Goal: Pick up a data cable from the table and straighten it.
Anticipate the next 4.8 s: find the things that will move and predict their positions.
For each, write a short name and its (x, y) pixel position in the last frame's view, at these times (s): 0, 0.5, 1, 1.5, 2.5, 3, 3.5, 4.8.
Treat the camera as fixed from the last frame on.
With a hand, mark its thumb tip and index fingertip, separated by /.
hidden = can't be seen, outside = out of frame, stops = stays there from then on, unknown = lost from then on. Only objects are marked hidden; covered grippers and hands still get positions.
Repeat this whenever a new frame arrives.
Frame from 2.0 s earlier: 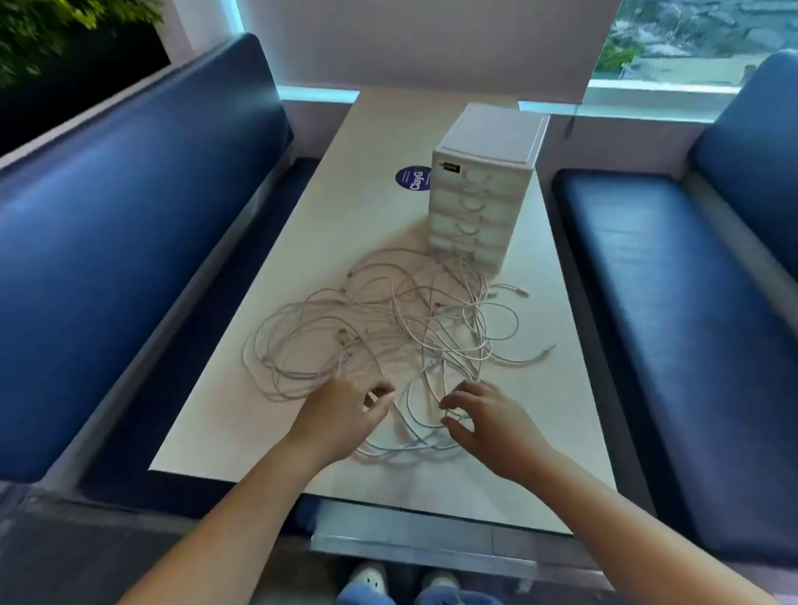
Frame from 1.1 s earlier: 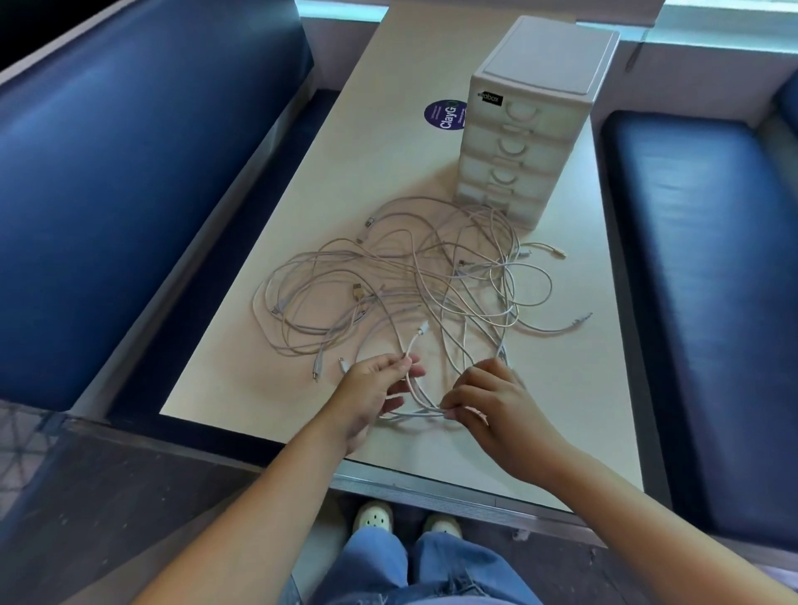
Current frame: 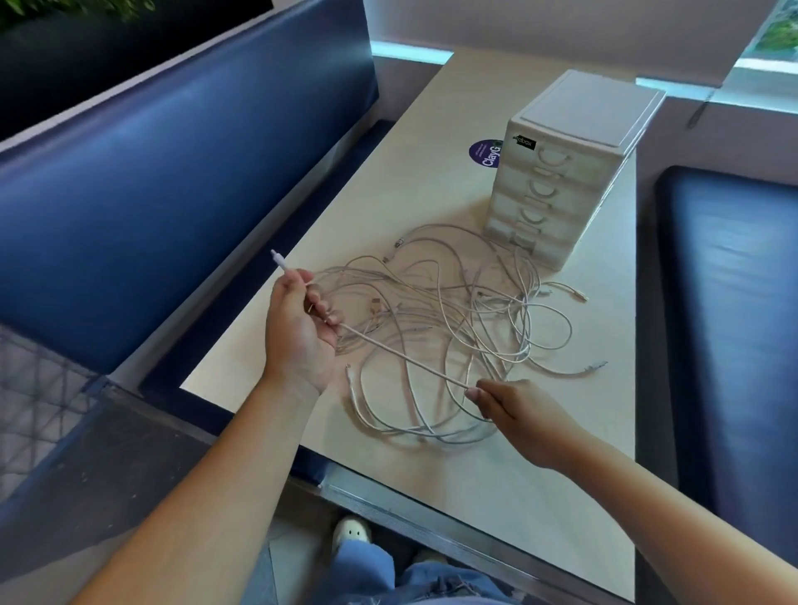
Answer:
white data cable: (418, 363) (385, 322) (364, 305) (357, 335) (345, 191) (264, 216) (414, 226) (343, 240)
left hand: (292, 271)/(307, 275) (205, 231)/(227, 232) (161, 193)/(183, 194) (379, 271)/(367, 291) (205, 102)/(220, 145) (109, 86)/(138, 108) (411, 230)/(407, 237) (281, 121)/(283, 163)
right hand: (474, 386)/(496, 411) (466, 352)/(495, 376) (460, 348)/(482, 374) (405, 306)/(432, 328) (464, 247)/(479, 269) (492, 251)/(505, 279) (422, 221)/(438, 248) (456, 231)/(471, 256)

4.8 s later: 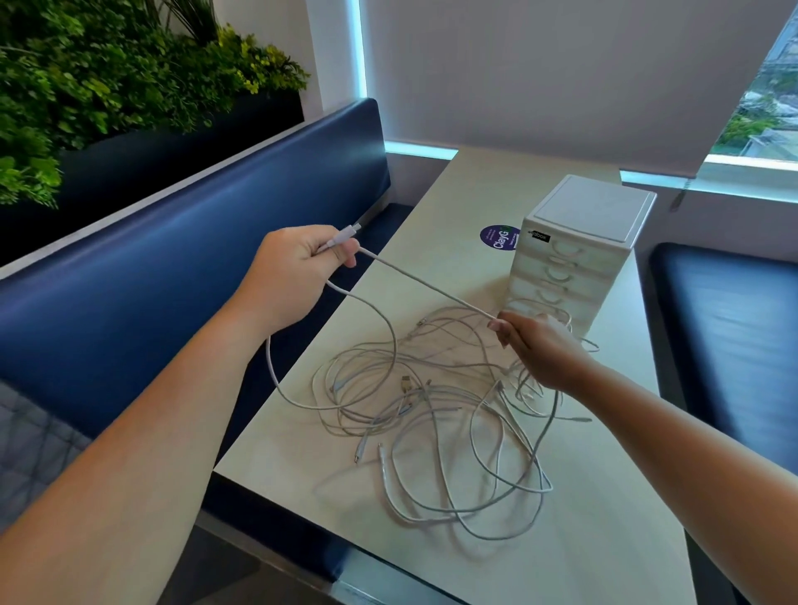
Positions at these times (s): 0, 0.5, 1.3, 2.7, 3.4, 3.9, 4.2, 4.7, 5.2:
white data cable: (393, 331) (391, 335) (409, 346) (401, 336) (427, 373) (382, 471) (382, 502) (411, 440) (418, 446)
left hand: (350, 236)/(350, 269) (329, 235)/(334, 267) (344, 243)/(352, 274) (320, 272)/(306, 293) (356, 311)/(347, 323) (297, 282)/(309, 301) (263, 270)/(280, 290) (215, 254)/(248, 270) (334, 302)/(337, 323)
right hand: (494, 321)/(504, 341) (497, 349)/(491, 353) (410, 355)/(401, 341) (514, 408)/(520, 411) (545, 453)/(529, 458) (576, 464)/(550, 416) (391, 470)/(423, 443) (431, 453)/(420, 443) (445, 459)/(435, 455)

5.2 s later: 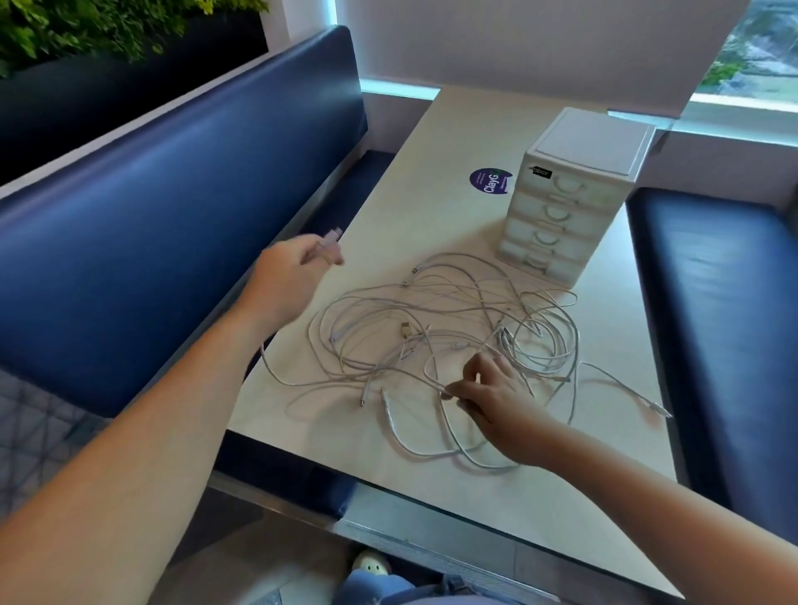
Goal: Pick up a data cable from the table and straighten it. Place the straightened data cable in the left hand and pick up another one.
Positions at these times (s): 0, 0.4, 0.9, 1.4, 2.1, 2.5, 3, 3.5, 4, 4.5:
white data cable: (430, 385) (435, 394) (460, 392) (473, 416) (432, 378) (393, 359) (381, 344) (364, 339) (351, 374) (371, 370)
white data cable: (471, 448) (471, 448) (471, 448) (471, 448) (413, 438) (455, 414) (454, 430) (461, 369) (418, 327) (444, 371)
left hand: (337, 242)/(340, 266) (428, 397)/(417, 397) (414, 372)/(398, 389) (395, 385)/(388, 398) (295, 248)/(315, 273) (298, 230)/(318, 254) (305, 227)/(326, 248) (336, 261)/(340, 290) (356, 236)/(383, 232) (377, 220)/(403, 218)
right hand: (456, 397)/(443, 394) (446, 400)/(438, 405) (502, 405)/(526, 421) (539, 412)/(551, 414) (403, 441)/(414, 429) (415, 362)/(416, 366) (425, 410)/(412, 390) (429, 309)/(411, 314) (428, 336)/(412, 347) (414, 336)/(418, 340)

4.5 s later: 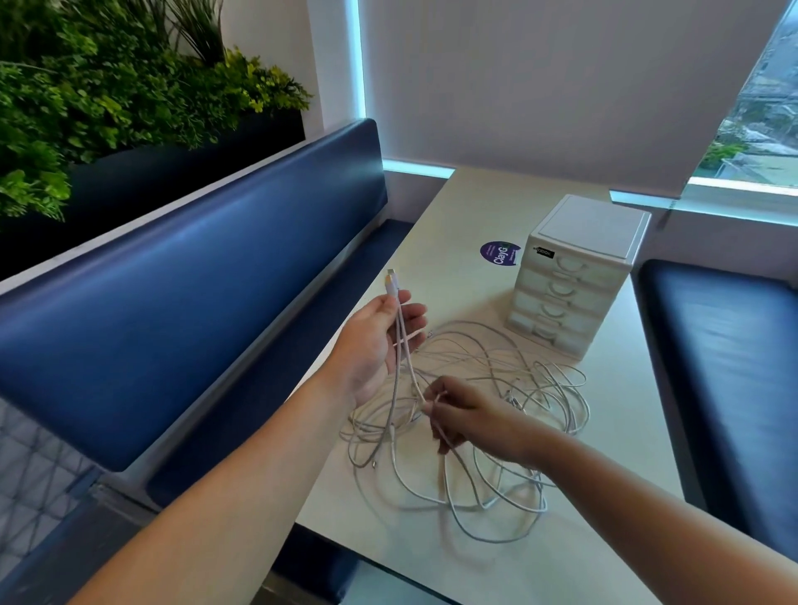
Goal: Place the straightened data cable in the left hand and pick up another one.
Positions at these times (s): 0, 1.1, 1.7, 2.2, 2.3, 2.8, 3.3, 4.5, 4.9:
white data cable: (380, 439) (402, 466) (428, 468) (423, 461) (425, 456) (418, 455) (381, 411) (472, 365) (456, 331)
white data cable: (449, 447) (468, 454) (513, 446) (515, 450) (510, 450) (499, 447) (458, 368) (512, 329) (470, 275)
left hand: (393, 297)/(416, 296) (401, 306)/(429, 298) (421, 299)/(428, 298) (423, 288)/(441, 281) (426, 279)/(446, 279) (419, 262)/(435, 264) (279, 159)/(297, 158) (463, 276)/(433, 294) (326, 136)/(316, 165)
right hand: (423, 406)/(426, 410) (437, 340)/(422, 338) (436, 331)/(437, 354) (441, 329)/(443, 361) (442, 331)/(446, 365) (448, 342)/(448, 380) (478, 391)/(488, 426) (509, 327)/(518, 362) (544, 337)/(557, 368)

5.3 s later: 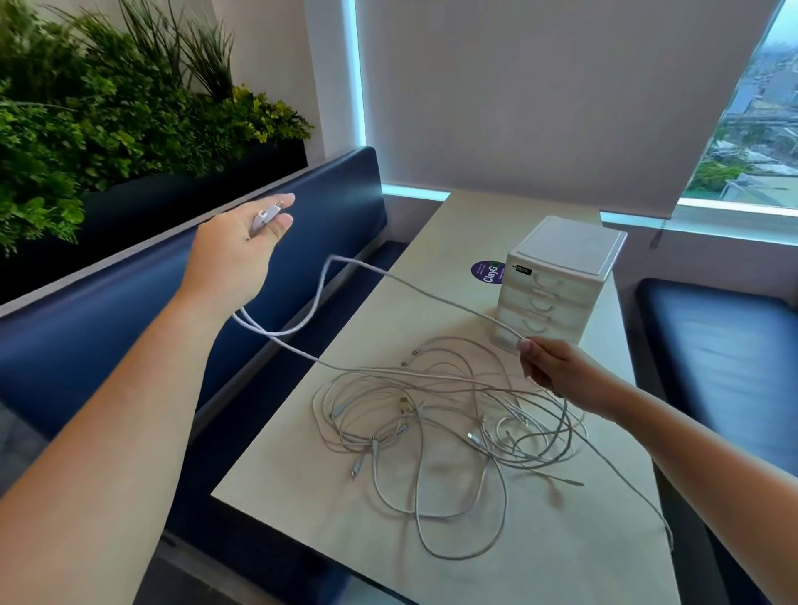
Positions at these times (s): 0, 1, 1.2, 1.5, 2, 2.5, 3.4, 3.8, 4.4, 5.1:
white data cable: (418, 374) (443, 377) (442, 369) (440, 390) (442, 428) (448, 449) (315, 350) (345, 328) (423, 332) (478, 301)
white data cable: (405, 283) (444, 276) (435, 271) (426, 263) (441, 286) (443, 327) (310, 343) (339, 325) (423, 332) (478, 301)
left hand: (284, 209)/(297, 201) (365, 213)/(367, 242) (351, 200)/(348, 229) (322, 169)/(326, 200) (343, 223)/(341, 249) (344, 208)/(366, 222) (241, 178)/(243, 220) (192, 177)/(200, 216) (422, 318)/(408, 343) (368, 242)/(380, 263)
right hand: (518, 340)/(529, 373) (503, 322)/(515, 356) (513, 330)/(528, 365) (510, 335)/(530, 373) (538, 339)/(566, 382) (619, 449)/(608, 424) (320, 375)/(351, 383) (415, 357)/(438, 373) (421, 324)/(445, 341) (582, 356)/(598, 374)

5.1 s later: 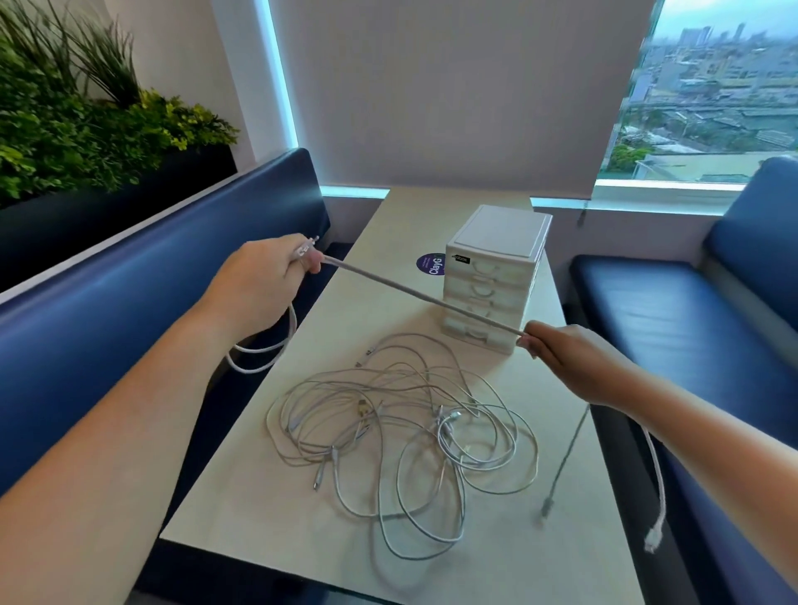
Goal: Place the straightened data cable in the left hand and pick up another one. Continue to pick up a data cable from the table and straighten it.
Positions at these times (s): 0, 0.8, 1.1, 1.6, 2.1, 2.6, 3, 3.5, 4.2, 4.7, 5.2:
white data cable: (418, 294) (395, 313) (391, 318) (382, 324) (378, 339) (413, 487) (472, 536) (456, 500) (375, 530) (367, 540) (347, 548)
white data cable: (418, 294) (395, 313) (391, 318) (382, 324) (378, 339) (413, 487) (471, 529) (450, 494) (370, 522) (361, 532) (347, 541)
left hand: (299, 247)/(315, 267) (234, 224)/(247, 246) (228, 216)/(239, 239) (188, 229)/(199, 251) (185, 245)/(195, 270) (332, 406)/(288, 404) (393, 444)/(363, 451) (303, 354)/(291, 380) (214, 297)/(218, 322) (198, 301)/(207, 323) (261, 342)/(253, 366)
right hand: (519, 335)/(536, 350) (551, 404)/(577, 408) (542, 415)/(568, 427) (557, 410)/(587, 430) (563, 418)/(586, 434) (587, 437)/(619, 444) (562, 428)/(548, 407) (443, 456)/(445, 453) (414, 545)/(401, 549) (410, 568)/(401, 559) (365, 518)/(383, 484)

